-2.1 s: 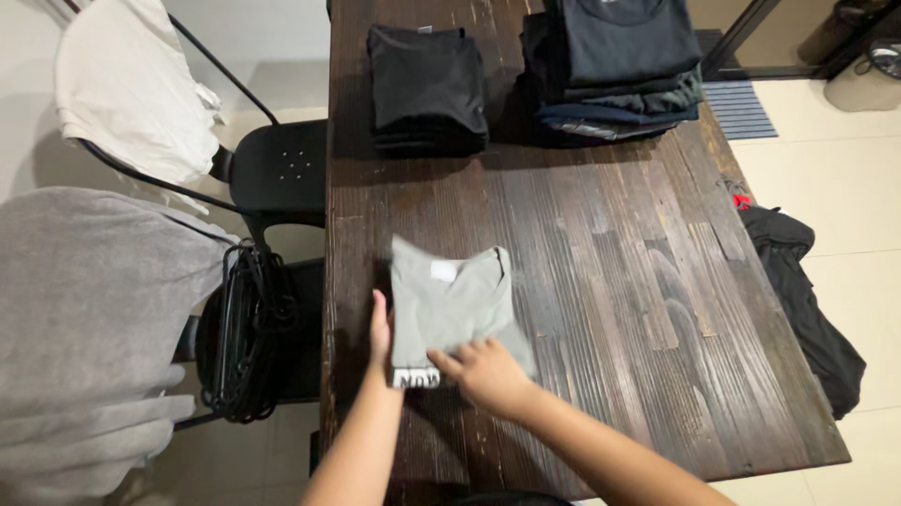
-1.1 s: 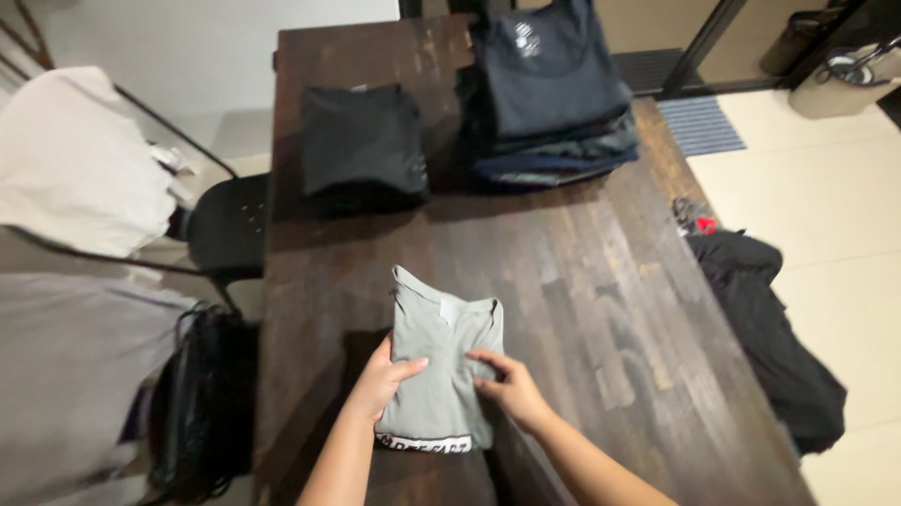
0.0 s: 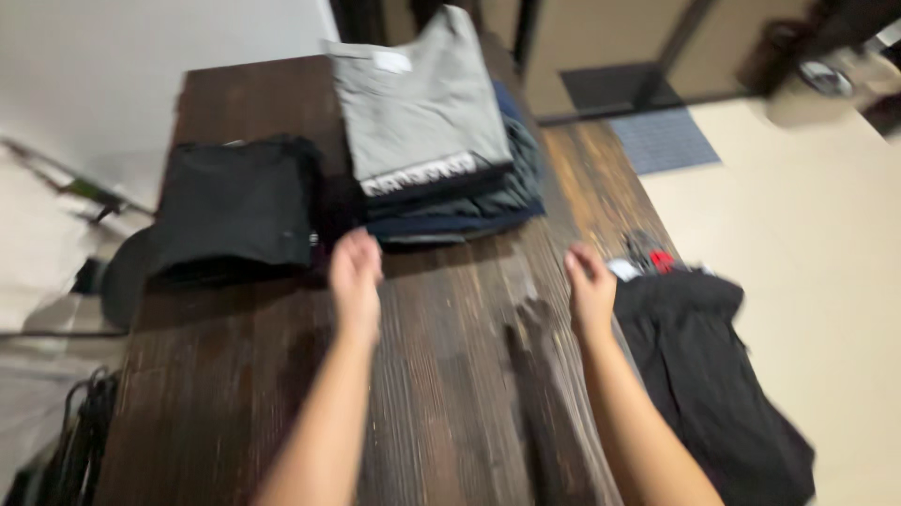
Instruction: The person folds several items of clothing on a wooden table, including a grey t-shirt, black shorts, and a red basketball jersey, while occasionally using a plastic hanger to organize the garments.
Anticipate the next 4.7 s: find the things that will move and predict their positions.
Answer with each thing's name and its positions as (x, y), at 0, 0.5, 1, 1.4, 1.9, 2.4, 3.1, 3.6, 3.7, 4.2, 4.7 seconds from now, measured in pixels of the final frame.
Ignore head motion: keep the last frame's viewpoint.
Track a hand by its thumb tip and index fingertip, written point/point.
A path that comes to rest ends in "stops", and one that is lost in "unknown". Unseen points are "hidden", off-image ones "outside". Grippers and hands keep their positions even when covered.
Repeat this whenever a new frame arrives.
black t-shirt: (704, 379) (704, 379) (704, 379) (704, 379) (700, 322) (862, 364) hidden hidden hidden outside outside
black plastic hanger: hidden hidden hidden hidden (659, 254) (874, 277) hidden outside outside (680, 486) (421, 391)
left hand: (373, 250)/(371, 240) (571, 381)/(566, 382) (604, 315)/(597, 312) (611, 294)/(606, 291) (604, 296)/(604, 286) (616, 300)/(615, 294) outside outside outside outside outside
right hand: (569, 259)/(573, 247) (634, 412)/(625, 405) (676, 370)/(670, 364) (631, 307)/(638, 293) (630, 277)/(631, 269) (805, 298)/(795, 283) unknown

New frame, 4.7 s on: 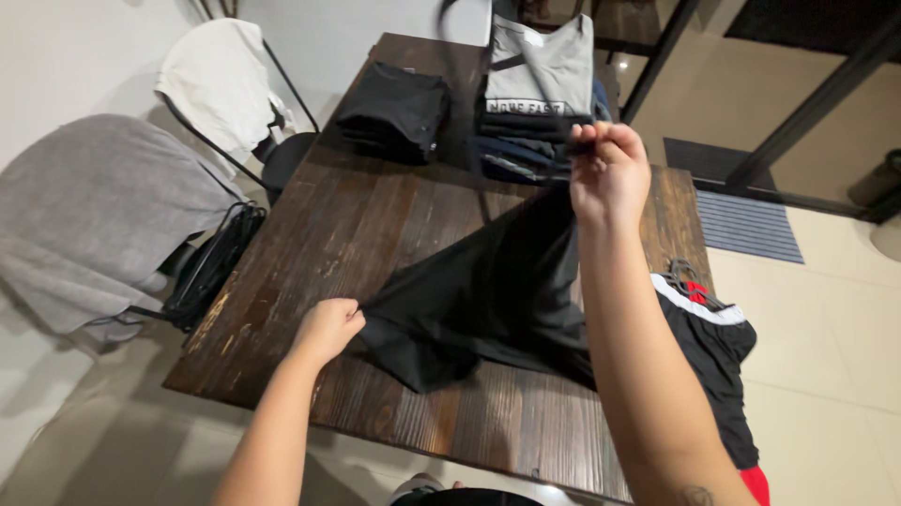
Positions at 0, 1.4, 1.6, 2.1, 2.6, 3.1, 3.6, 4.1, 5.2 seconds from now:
black t-shirt: (486, 302) (355, 293) (355, 293) (355, 293) (355, 293) (355, 293) (424, 354) (425, 344) (379, 337)
black plastic hanger: (507, 98) (351, 143) (204, 214) (180, 242) (215, 266) (218, 257) stops
left hand: (358, 311)/(349, 318) (215, 256)/(229, 263) (141, 244)/(174, 257) (183, 283)/(147, 242) (204, 313)/(189, 286) (204, 306)/(189, 292) (326, 279)/(326, 276) (460, 370)/(460, 363) (473, 406)/(479, 406)
right hand: (597, 143)/(616, 132) (360, 172)/(359, 168) (274, 163)/(266, 155) (218, 211)/(215, 194) (293, 240)/(288, 239) (315, 254)/(314, 255) (547, 348)/(542, 332) (596, 369)/(633, 364) (433, 469)/(436, 446)

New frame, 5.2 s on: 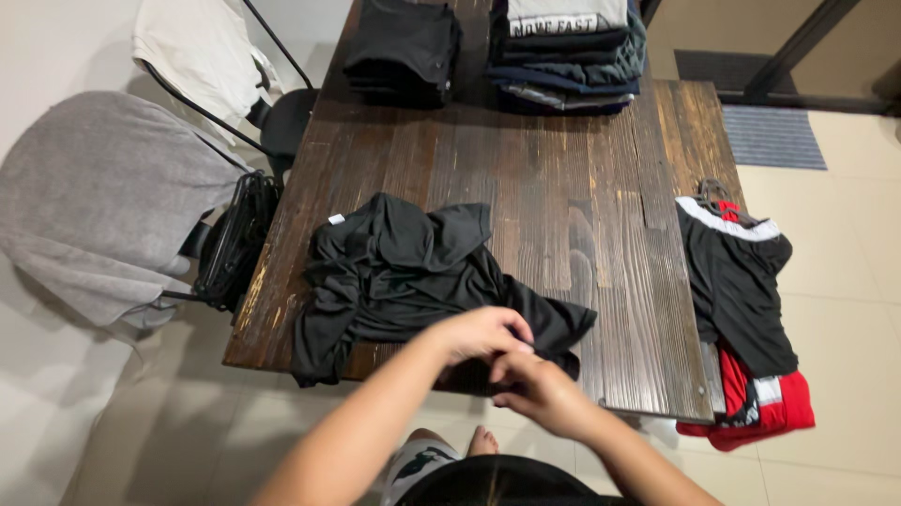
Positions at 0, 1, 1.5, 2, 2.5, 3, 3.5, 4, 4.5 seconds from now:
black t-shirt: (429, 288) (321, 303) (51, 307) (61, 335) (168, 300) (71, 306) (133, 301) (79, 358) outside
left hand: (525, 342)/(528, 341) (274, 263)/(272, 261) outside outside (31, 404)/outside outside outside outside (60, 316)/(67, 306)
right hand: (499, 403)/(499, 382) (411, 401)/(417, 376) (308, 123)/(279, 108) outside outside outside outside (393, 56)/(384, 52) (80, 327)/(34, 295)

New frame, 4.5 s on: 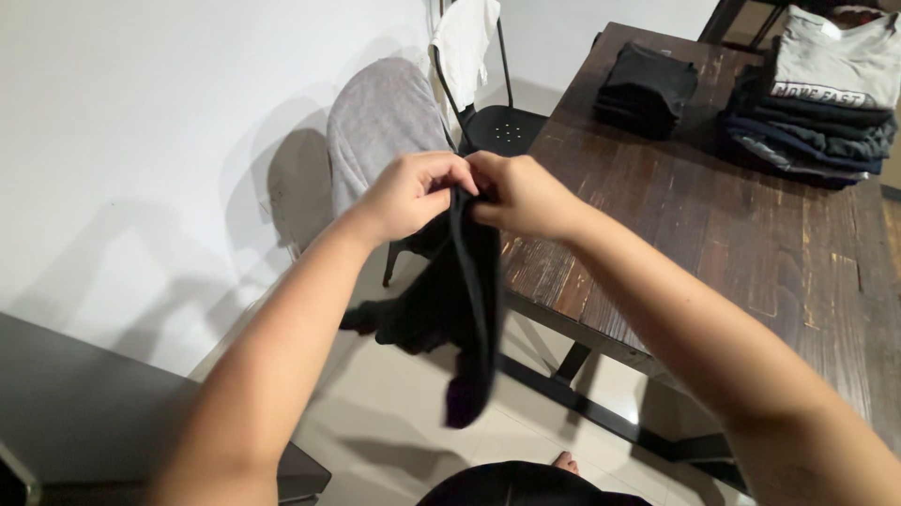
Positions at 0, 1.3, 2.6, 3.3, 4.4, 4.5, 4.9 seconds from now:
black t-shirt: (450, 288) (433, 244) (382, 165) (490, 151) (635, 229) (637, 230) (642, 251)
left hand: (448, 197)/(467, 193) (381, 243)/(384, 242) (107, 159)/(124, 128) (428, 156)/(410, 149) (803, 361)/(796, 357) (812, 365)/(806, 360) (801, 464)/(818, 460)
right hand: (473, 210)/(462, 177) (469, 115)/(430, 103) (562, 1)/outside (670, 14)/(666, 13) (817, 229)/(821, 233) (823, 238)/(826, 236) (821, 294)/(858, 280)

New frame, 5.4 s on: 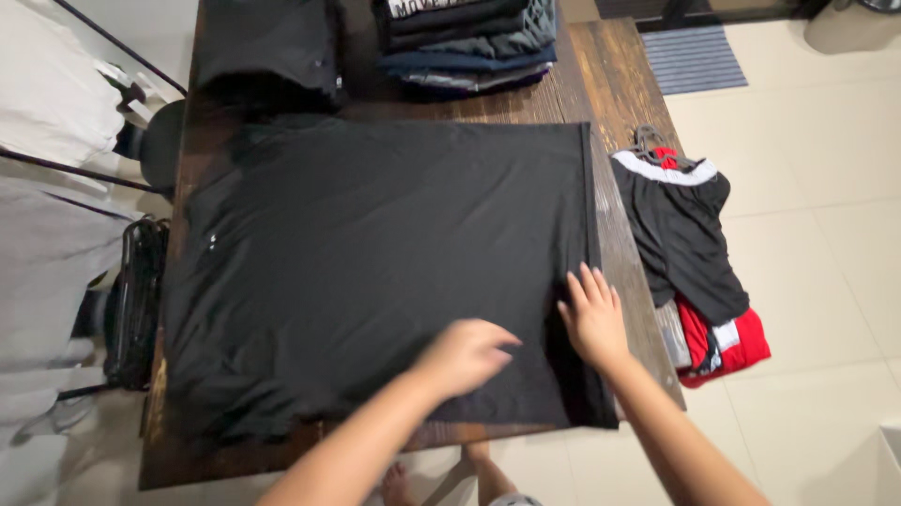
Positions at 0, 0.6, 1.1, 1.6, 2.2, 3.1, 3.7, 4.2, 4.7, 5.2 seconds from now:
black t-shirt: (387, 274) (402, 270) (399, 304) (406, 290) stops
left hand: (502, 359)/(510, 343) (267, 417)/(261, 396) (301, 460)/(295, 441) (359, 351)/(344, 313) (384, 271)/(361, 241) (278, 217)/(263, 188) (345, 299)/(320, 265) (206, 352)/(181, 330) (200, 454)/(186, 451) (235, 468)/(243, 455)
right hand: (562, 306)/(573, 274) (626, 384)/(647, 397) (618, 366)/(632, 356) (584, 318)/(611, 286) (511, 259)/(518, 224) (448, 193)/(452, 163) (430, 301)/(432, 262) (602, 321)/(618, 286) (631, 376)/(678, 390) (654, 385)/(669, 384)

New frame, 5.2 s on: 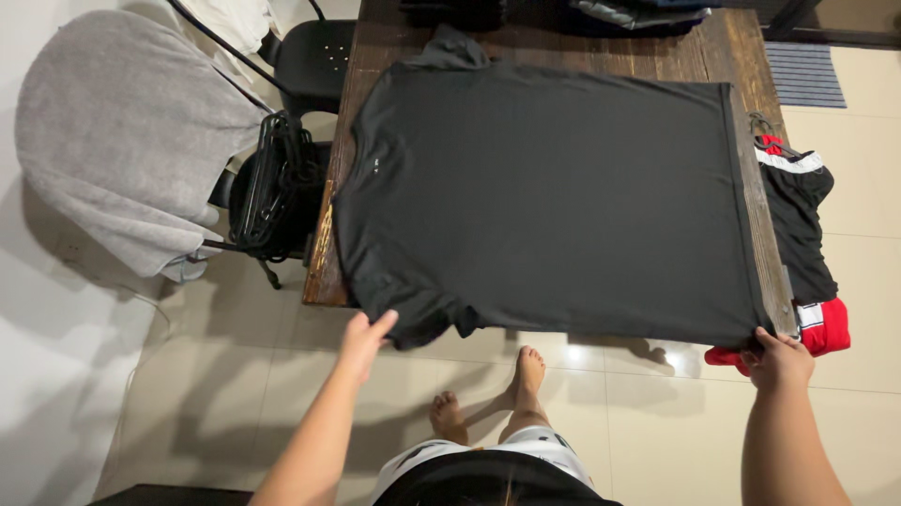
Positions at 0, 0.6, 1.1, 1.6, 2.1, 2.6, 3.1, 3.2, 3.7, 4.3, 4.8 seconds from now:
black t-shirt: (542, 204) (539, 189) (547, 179) (531, 194) (551, 181) (540, 181) (536, 176) (535, 180) (530, 190) stops
left hand: (392, 315)/(393, 310) (386, 233)/(377, 233) (400, 151)/(395, 139) (396, 127)/(394, 120) (367, 241)/(355, 218) (342, 222)/(345, 214) (331, 250)/(329, 237) (331, 256)/(328, 243) (343, 257)/(337, 248) (542, 220)/(543, 192) (407, 182)/(403, 170)
right hand: (760, 322)/(774, 324) (801, 270)/(792, 264) (758, 215)/(755, 216) (725, 200)/(729, 203) (517, 228)/(507, 215) (498, 247)/(488, 237) (564, 249)/(560, 239) (564, 260)/(561, 250) (691, 252)/(708, 234) (686, 223)/(694, 192) (599, 188)/(606, 167)

